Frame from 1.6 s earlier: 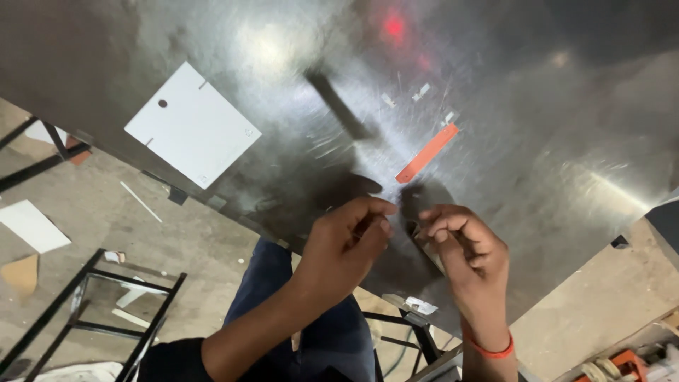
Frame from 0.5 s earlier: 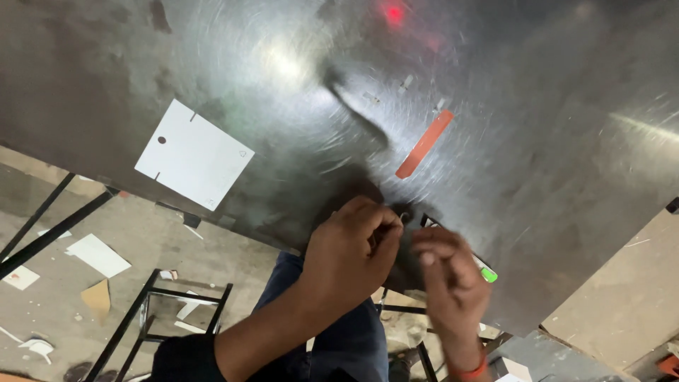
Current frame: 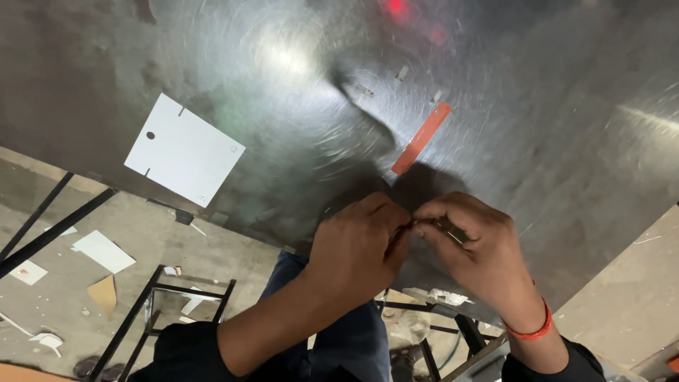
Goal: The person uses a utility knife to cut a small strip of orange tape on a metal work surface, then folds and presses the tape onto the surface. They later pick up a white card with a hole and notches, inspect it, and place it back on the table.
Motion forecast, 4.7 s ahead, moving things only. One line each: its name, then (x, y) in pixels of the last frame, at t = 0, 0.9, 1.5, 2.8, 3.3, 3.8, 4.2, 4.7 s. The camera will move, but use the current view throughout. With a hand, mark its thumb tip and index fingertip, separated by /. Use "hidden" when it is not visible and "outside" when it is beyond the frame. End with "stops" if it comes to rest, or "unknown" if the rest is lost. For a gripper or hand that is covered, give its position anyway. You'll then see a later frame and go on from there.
small piece of clear tape: (413, 222) (417, 204) (421, 190) (417, 150) (411, 144) (410, 137) stops
left hand: (406, 232)/(402, 225) (369, 181)/(369, 176) (412, 184)/(410, 179) (405, 156)/(397, 159) (398, 155)/(392, 158) (397, 151)/(391, 158) stops
right hand: (422, 226)/(423, 215) (467, 183)/(459, 183) (450, 181)/(441, 183) (435, 139)/(437, 135) (428, 130)/(433, 127) (428, 123)/(433, 119) stops

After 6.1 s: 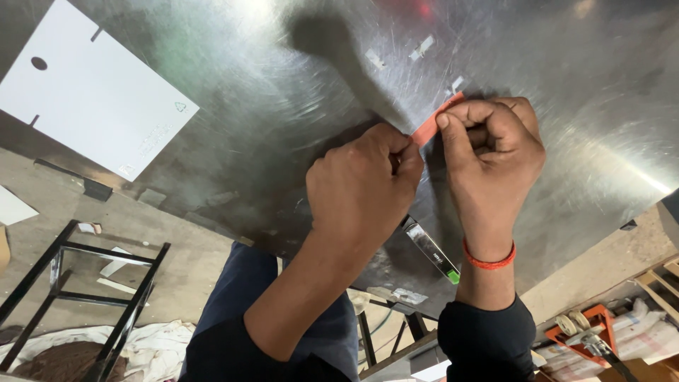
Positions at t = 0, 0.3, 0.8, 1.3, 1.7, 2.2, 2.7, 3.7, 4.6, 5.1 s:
left hand: (413, 146)/(401, 155) (414, 147)/(402, 152) (415, 150)/(403, 157) (416, 154)/(405, 161) (416, 158)/(405, 165) (414, 160)/(403, 164) (414, 158)/(404, 159) (416, 158)/(407, 161) (420, 152)/(405, 159) (363, 186)/(380, 173)
right hand: (446, 115)/(454, 116) (445, 115)/(453, 116) (447, 116)/(455, 117) (448, 119)/(456, 120) (443, 117)/(457, 119) (448, 115)/(466, 122) (445, 124)/(470, 135) (433, 134)/(473, 142) (422, 140)/(460, 150) (474, 133)/(484, 146)

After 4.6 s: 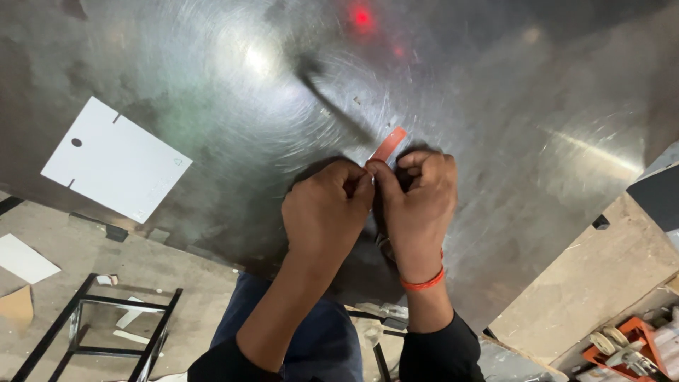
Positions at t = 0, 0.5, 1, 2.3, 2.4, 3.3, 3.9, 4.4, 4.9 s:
utility knife with green end: (386, 248) (386, 248) (386, 248) (386, 248) (386, 248) (386, 248) (423, 296) (393, 312) (345, 363)
white card with hole and notches: (117, 159) (117, 159) (117, 159) (117, 159) (117, 159) (117, 159) (117, 159) (117, 133) hidden
left hand: (370, 174)/(360, 181) (323, 206)/(333, 194) (327, 204)/(338, 191) (336, 211)/(349, 202) (337, 211)/(350, 202) (380, 226)/(386, 183) (447, 296)/(491, 268) (190, 328)/(154, 223) unknown
right hand: (373, 164)/(405, 168) (419, 153)/(429, 163) (435, 163)/(429, 157) (428, 170)/(417, 142) (430, 171)/(421, 141) (452, 184)/(453, 159) (455, 325)/(470, 316) (391, 338)/(391, 334) (340, 369)/(336, 361)

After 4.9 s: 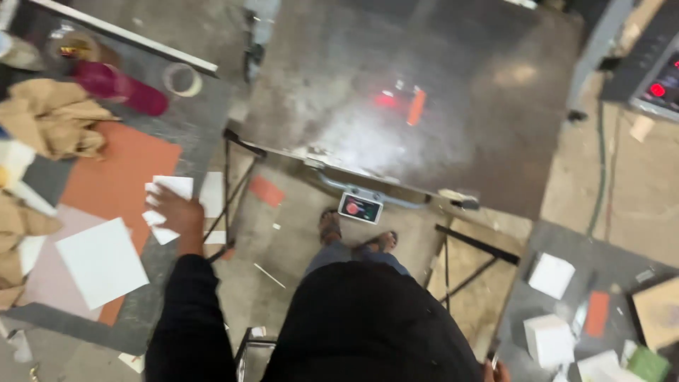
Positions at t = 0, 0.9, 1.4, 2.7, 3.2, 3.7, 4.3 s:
utility knife with green end: (492, 359) (503, 318) (571, 357) hidden hidden hidden hidden
white card with hole and notches: (170, 199) (182, 323) stops
white card with hole and notches: (552, 275) (552, 275) outside (410, 151) (411, 143) (409, 146) (397, 137)
left hand: (198, 194)/(154, 184) (378, 189)/(376, 190) (326, 242)/(325, 243) (400, 268)/(403, 256) (393, 279)/(399, 263) (392, 272)/(393, 261) (308, 299)/(303, 293)
right hand: (485, 359)/(481, 358) (502, 322)/(504, 321) (558, 281)/(568, 279) (425, 188)/(417, 173) (423, 178)/(417, 165) (413, 176)/(412, 157) (404, 127)/(398, 110)

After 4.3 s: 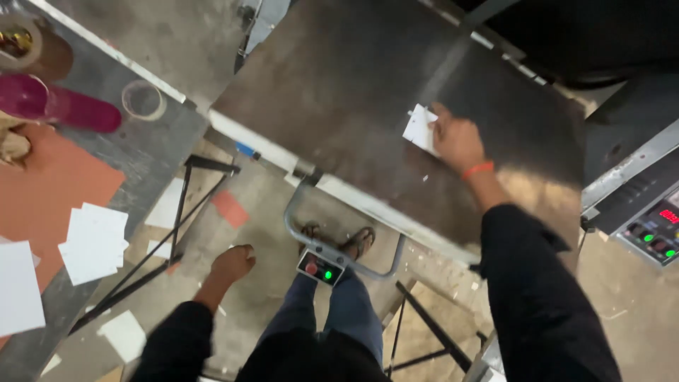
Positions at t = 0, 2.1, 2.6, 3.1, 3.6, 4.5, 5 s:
white card with hole and notches: (423, 128) (413, 134) (413, 134) (417, 150) (543, 147) outside outside
left hand: (254, 259)/(251, 251) (314, 205)/(312, 208) (392, 134)/(393, 132) (401, 142)/(394, 145) (595, 131)/(580, 150) unknown
right hand: (433, 123)/(435, 102) outside (477, 187)/(463, 190) (438, 160)/(433, 174) (590, 194)/(560, 201) outside/(678, 215) outside

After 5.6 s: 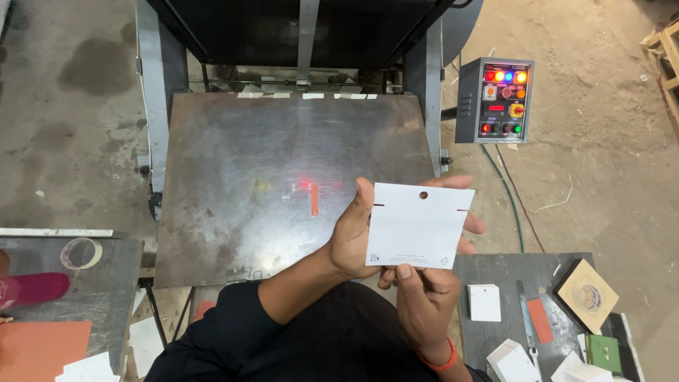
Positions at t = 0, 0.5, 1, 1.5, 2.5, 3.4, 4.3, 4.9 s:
white card with hole and notches: (418, 226) (408, 224) (411, 228) (410, 223) (378, 210) (379, 218) (382, 226) (385, 223)
left hand: (356, 175)/(461, 186) (348, 171)/(448, 183) (346, 183)/(450, 188) (349, 174)/(445, 182) (382, 218)/(387, 144) (379, 226)/(390, 152) (374, 239)/(401, 166) (378, 237)/(404, 162)
right hand: (404, 263)/(390, 266) (400, 263)/(385, 270) (399, 264)/(385, 269) (400, 262)/(387, 267) (423, 243)/(401, 243) (437, 236)/(416, 244) (454, 240)/(420, 248) (443, 241)/(421, 242)

